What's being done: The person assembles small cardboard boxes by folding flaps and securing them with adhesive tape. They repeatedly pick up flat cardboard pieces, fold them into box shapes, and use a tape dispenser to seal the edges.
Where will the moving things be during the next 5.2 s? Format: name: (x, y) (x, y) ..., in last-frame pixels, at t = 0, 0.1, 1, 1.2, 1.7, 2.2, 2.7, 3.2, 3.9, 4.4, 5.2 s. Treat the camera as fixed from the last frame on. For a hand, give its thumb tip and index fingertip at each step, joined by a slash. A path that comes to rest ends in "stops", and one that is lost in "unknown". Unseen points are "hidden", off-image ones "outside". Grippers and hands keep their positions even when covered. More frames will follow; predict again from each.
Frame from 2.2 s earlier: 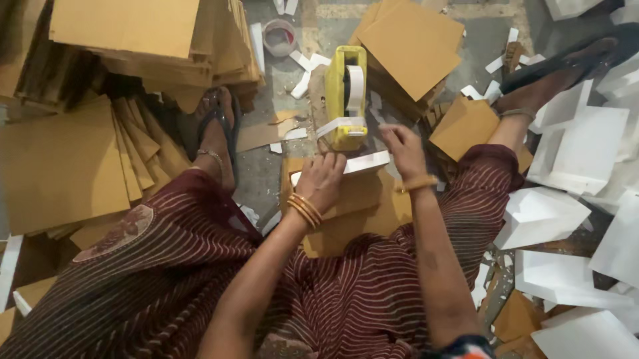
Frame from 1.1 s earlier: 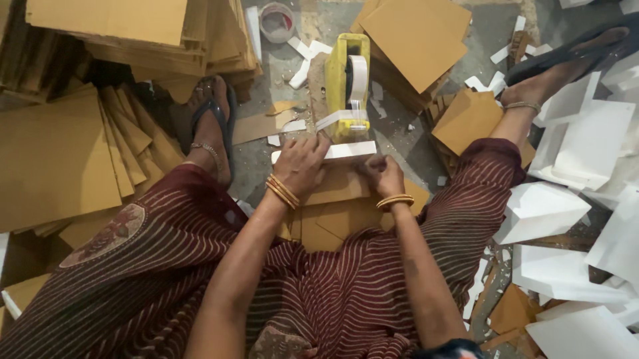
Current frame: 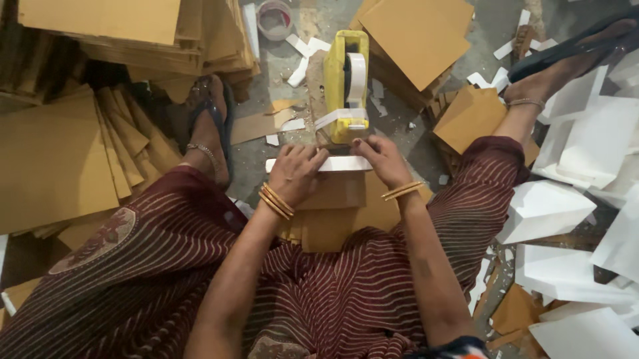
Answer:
white foam corner piece with cardboard lining: (321, 179) (320, 179) (318, 177) (348, 179) (358, 179) (381, 173) (385, 173) (377, 185) (373, 191) (373, 198) (375, 200)
left hand: (319, 175)/(325, 154) (315, 170)/(325, 151) (318, 167)/(330, 152) (306, 162)/(316, 147) (315, 168)/(321, 148) (333, 164)/(333, 139) (346, 170)/(339, 143) (340, 174)/(340, 153) (327, 177)/(330, 159) (331, 181)/(337, 167) (354, 191)/(352, 161)
right hand: (358, 144)/(353, 149) (357, 143)/(352, 146) (349, 178)/(348, 156) (388, 177)/(382, 157) (358, 111)/(355, 112) (348, 175)/(344, 174) (348, 182)/(343, 179) (373, 178)/(372, 153) (344, 155)/(344, 152) (387, 173)/(392, 167) (386, 201)/(387, 175)

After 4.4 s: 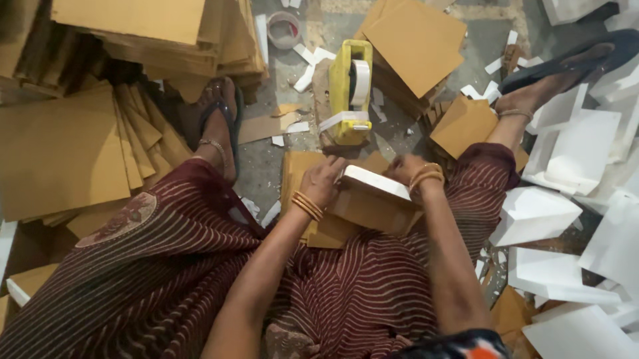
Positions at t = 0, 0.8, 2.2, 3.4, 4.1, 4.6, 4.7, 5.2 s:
white foam corner piece: (534, 214) (534, 214) (564, 221) (506, 185) (509, 183) (503, 175) (504, 175) (354, 236)
flat brown cardboard sheet: (334, 227) (334, 227) (334, 227) (375, 208) (380, 215) (354, 215) (350, 212) (340, 192)
left hand: (337, 180)/(343, 167) (358, 191)/(357, 162) (334, 200)/(335, 168) (394, 197)/(409, 177) (401, 198)/(410, 179) (355, 209)/(353, 180) (334, 197)/(331, 167) (308, 180)/(316, 160)
right hand: (389, 176)/(394, 171) (389, 201)/(390, 176) (518, 207)/(566, 197) (510, 234)/(520, 216) (509, 234)/(516, 218) (506, 224)/(513, 208) (508, 222)/(512, 206) (393, 230)/(387, 218)

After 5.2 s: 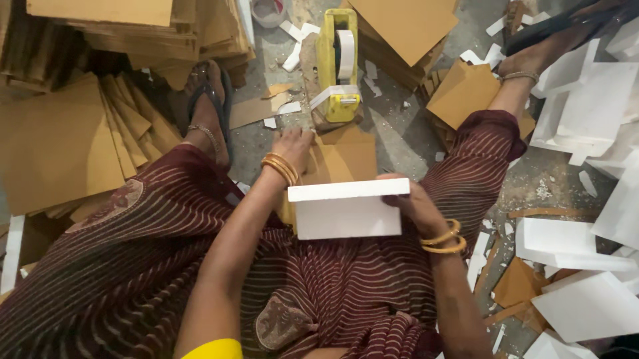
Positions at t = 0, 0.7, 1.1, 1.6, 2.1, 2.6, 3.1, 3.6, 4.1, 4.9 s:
white foam corner piece: (349, 207) (342, 207) (344, 195) (332, 160) (332, 156) (336, 160) (336, 157) (337, 155) (335, 156) (350, 130)
creased brown cardboard sheet: (406, 18) (406, 18) (406, 18) (406, 18) (406, 18) (417, 5) (434, 63) (432, 52) (423, 66) (340, 174)
flat brown cardboard sheet: (334, 165) (337, 161) (334, 194) stops
left hand: (303, 156)/(310, 135) (329, 150)/(326, 147) (338, 176)/(345, 161) (332, 148)/(328, 129) (336, 149)/(329, 135) (341, 150)/(333, 136) (342, 152)/(333, 137) (342, 150)/(333, 132) (340, 148)/(332, 133) (336, 138)/(334, 129)
right hand: (389, 199)/(383, 188) (371, 197)/(372, 183) (366, 191)/(380, 174) (356, 145)/(372, 130) (385, 146)/(373, 126) (429, 42)/(426, 19) (477, 62)/(497, 43) (412, 94)/(433, 50) (436, 85)/(441, 59) (354, 189)/(343, 173)

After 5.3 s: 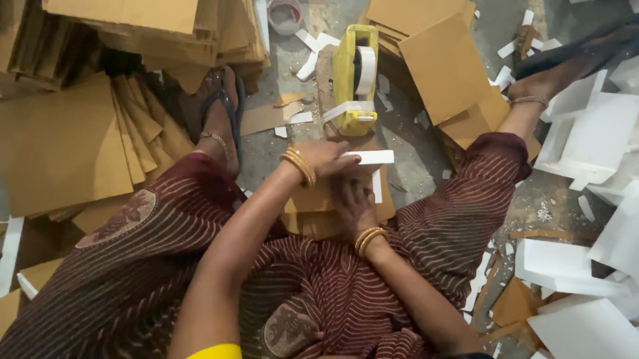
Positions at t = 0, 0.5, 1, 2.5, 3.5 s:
white foam corner piece: (354, 163) (348, 162) (341, 159) (331, 153) (338, 150)
creased brown cardboard sheet: (329, 189) (336, 186) (330, 182) (327, 175) (333, 175)
left hand: (360, 163)/(347, 150) (336, 167)/(340, 149) (323, 170)/(314, 123) (352, 153)/(336, 123) (337, 154)/(336, 128)
right hand: (345, 216)/(335, 189) (372, 186)/(388, 166) (365, 169)/(374, 151) (349, 163)/(359, 145) (366, 165)/(362, 165)

